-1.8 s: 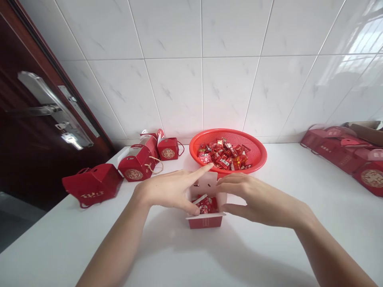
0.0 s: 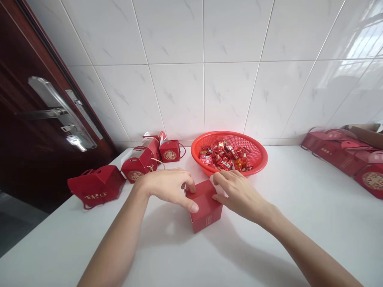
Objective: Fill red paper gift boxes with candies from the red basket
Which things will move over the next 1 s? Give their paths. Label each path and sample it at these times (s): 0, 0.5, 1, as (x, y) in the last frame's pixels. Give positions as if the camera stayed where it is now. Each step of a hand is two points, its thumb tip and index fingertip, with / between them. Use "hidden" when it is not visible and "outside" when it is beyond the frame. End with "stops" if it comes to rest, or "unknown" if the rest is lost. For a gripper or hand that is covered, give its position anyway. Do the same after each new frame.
right hand: (218, 193)/(218, 190) (217, 193)/(223, 206) (219, 194)/(221, 202)

